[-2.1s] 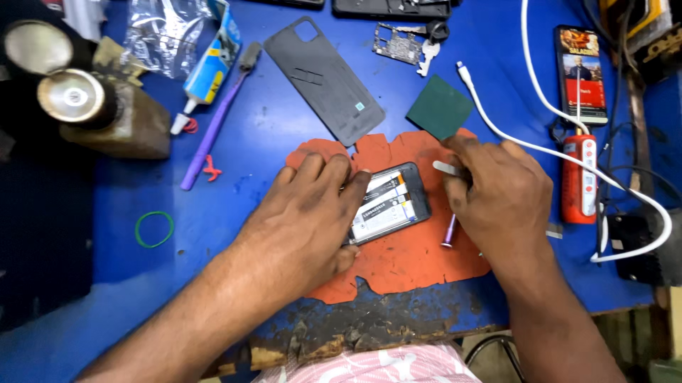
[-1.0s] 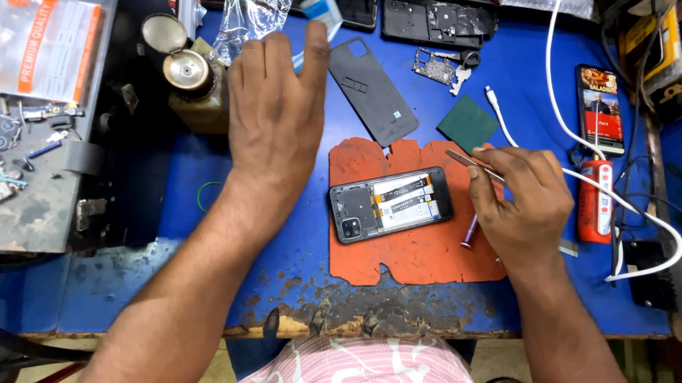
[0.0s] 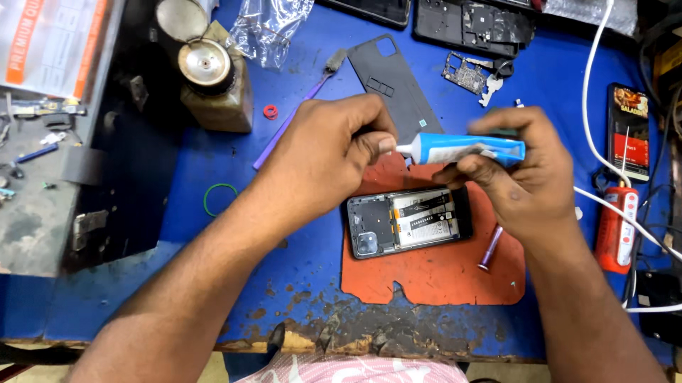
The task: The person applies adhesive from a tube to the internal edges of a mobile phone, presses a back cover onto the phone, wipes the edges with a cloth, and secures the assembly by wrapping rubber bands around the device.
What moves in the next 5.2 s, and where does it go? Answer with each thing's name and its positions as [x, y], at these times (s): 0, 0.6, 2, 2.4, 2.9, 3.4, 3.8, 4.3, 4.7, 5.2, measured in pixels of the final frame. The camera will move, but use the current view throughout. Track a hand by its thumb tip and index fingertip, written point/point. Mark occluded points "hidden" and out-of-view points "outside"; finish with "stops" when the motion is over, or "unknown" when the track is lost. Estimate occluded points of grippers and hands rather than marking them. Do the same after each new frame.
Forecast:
blue adhesive tube: [465, 150] [516, 128] [397, 206] [399, 201] [412, 200] [422, 196] [432, 192] [442, 188] [451, 187] [460, 185]
small white tube cap with pin: [399, 149] [340, 80] stops
left hand: [391, 140]/[384, 136] [341, 78]/[333, 75] [352, 71]/[337, 75] [352, 75]/[338, 78] [353, 73]/[338, 76] [352, 75]/[338, 81] [350, 77]/[340, 81] [351, 77]/[341, 81] [350, 78]/[340, 79] [345, 82]/[342, 78]
right hand: [465, 158]/[478, 130] [503, 127]/[507, 120] [426, 197]/[404, 190] [426, 187]/[408, 183] [442, 190]/[421, 185] [453, 195]/[433, 182] [458, 186]/[443, 180] [469, 185]/[455, 176] [470, 182]/[461, 174] [488, 176]/[477, 175]

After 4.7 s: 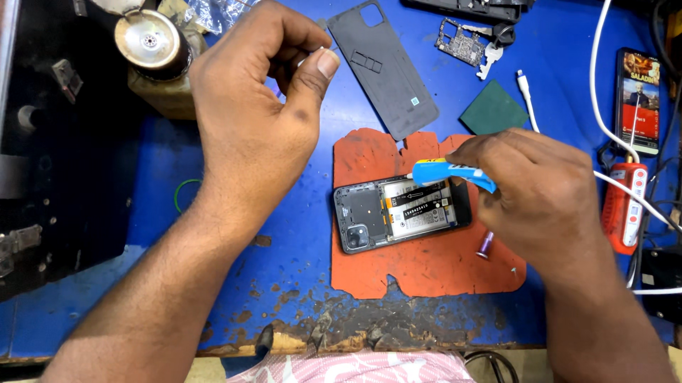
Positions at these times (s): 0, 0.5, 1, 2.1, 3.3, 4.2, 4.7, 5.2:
blue adhesive tube: [451, 172] [461, 169] [472, 164] [501, 160] [506, 181] [505, 198] [508, 206] [503, 214]
left hand: [332, 50]/[319, 52] [326, 56]/[322, 51] [323, 59]/[319, 49] [324, 63]/[321, 62] [322, 69]/[320, 65] [318, 68]/[317, 69] [317, 70]/[316, 71] [312, 75]/[316, 71]
right hand: [471, 166]/[462, 158] [492, 159]/[480, 159] [480, 163]/[490, 155] [510, 158]/[517, 143] [522, 185]/[533, 170] [530, 203]/[526, 186] [542, 206]/[527, 190] [532, 222]/[524, 196]

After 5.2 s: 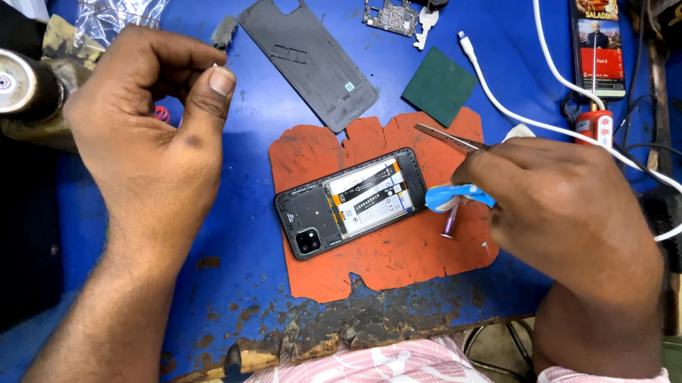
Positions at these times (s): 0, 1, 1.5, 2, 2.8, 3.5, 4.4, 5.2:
blue adhesive tube: [457, 196] [433, 210] [418, 218] [398, 227] [371, 242] [349, 258] [330, 266] [325, 251]
small white tube cap with pin: [215, 66] [217, 67] [212, 70] [210, 72] [209, 80] [202, 94] [207, 102] [204, 107]
left hand: [214, 83]/[215, 79] [216, 80]/[215, 80] [215, 79]/[210, 84] [214, 81]/[207, 83] [216, 85]/[206, 88] [220, 87]/[200, 95] [226, 96]/[204, 102] [229, 98]/[207, 104]
right hand: [489, 200]/[474, 175] [471, 197]/[441, 189] [458, 210]/[428, 200] [432, 212]/[405, 206] [404, 225]/[375, 224] [383, 244]/[350, 236] [366, 252]/[328, 248] [360, 239]/[324, 233]

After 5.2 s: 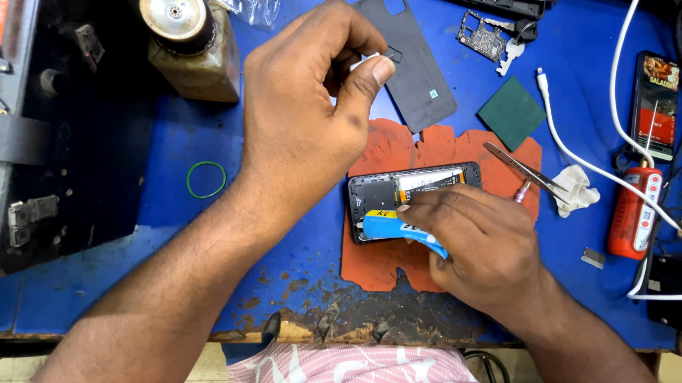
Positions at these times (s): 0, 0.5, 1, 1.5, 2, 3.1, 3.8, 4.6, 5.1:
blue adhesive tube: [403, 230] [400, 218] [402, 207] [400, 196] [403, 183] [442, 179] [474, 178] [513, 166] [526, 160]
left hand: [388, 59]/[372, 58] [390, 63]/[374, 59] [390, 59]/[374, 60] [391, 58]/[379, 58] [390, 55]/[388, 43] [384, 55]/[380, 51] [380, 58]/[381, 55] [368, 61]/[378, 50] [368, 61]/[374, 57]
right hand: [436, 226]/[412, 211] [439, 218]/[411, 199] [440, 203]/[414, 190] [439, 199]/[415, 181] [441, 190]/[419, 167] [480, 181]/[465, 173] [501, 171]/[496, 169] [528, 161]/[533, 157] [543, 157]/[554, 148]

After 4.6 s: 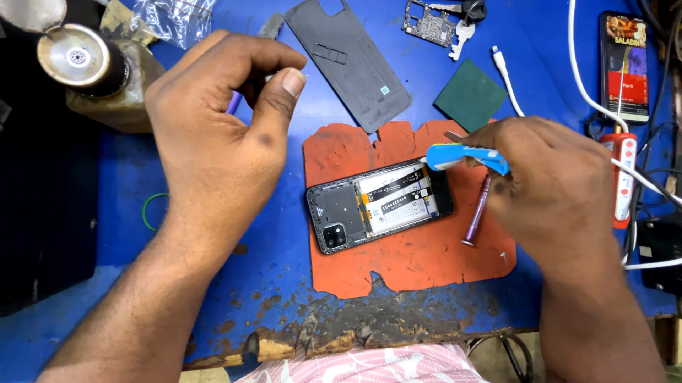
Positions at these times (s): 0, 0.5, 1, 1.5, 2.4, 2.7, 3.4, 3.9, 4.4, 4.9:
blue adhesive tube: [466, 155] [481, 147] [485, 155] [486, 176] [476, 203] [472, 208] [456, 213] [443, 220] [431, 225] [421, 231]
left hand: [287, 75]/[291, 64] [287, 76]/[291, 71] [286, 77]/[289, 73] [285, 76]/[288, 73] [282, 75]/[286, 75] [282, 77]/[287, 77] stops
right hand: [482, 148]/[483, 144] [499, 141]/[505, 132] [505, 149]/[509, 148] [511, 178]/[504, 161] [518, 202]/[501, 187] [509, 206]/[498, 191] [492, 209]/[472, 199] [487, 214]/[462, 206] [473, 219]/[444, 209] [464, 222]/[435, 212]

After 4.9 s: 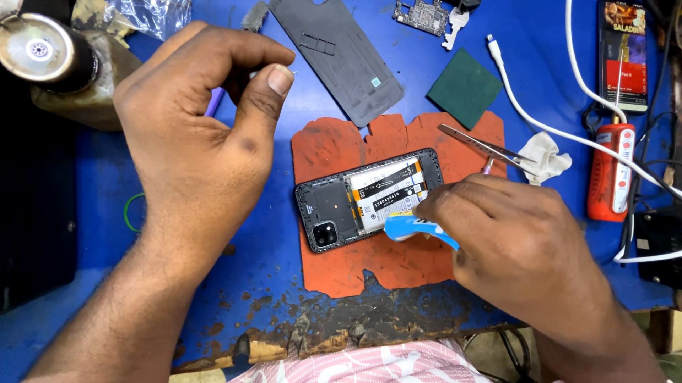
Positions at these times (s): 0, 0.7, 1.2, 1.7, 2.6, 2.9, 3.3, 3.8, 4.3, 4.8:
blue adhesive tube: [419, 228] [404, 234] [394, 239] [384, 243] [438, 113] [441, 110] [439, 112] [436, 116] [442, 127] [501, 57]
small white tube cap with pin: [254, 74] [256, 77] [256, 78] [262, 81] [333, 80] [350, 95] [356, 97] [353, 98] [348, 106] [442, 29]
left hand: [272, 73]/[276, 71] [275, 73]/[277, 73] [278, 77]/[278, 73] [283, 80]/[283, 73] [317, 63]/[325, 68] [335, 78]/[334, 87] [342, 78]/[339, 89] [339, 80]/[337, 89] [355, 112]/[345, 105] [283, 21]/outside
right hand: [463, 219]/[433, 209] [449, 231]/[413, 215] [439, 238]/[404, 223] [428, 240]/[389, 222] [448, 121]/[442, 99] [449, 115]/[434, 102] [447, 119]/[432, 104] [445, 121]/[429, 107] [446, 135]/[441, 106] [499, 57]/[537, 43]

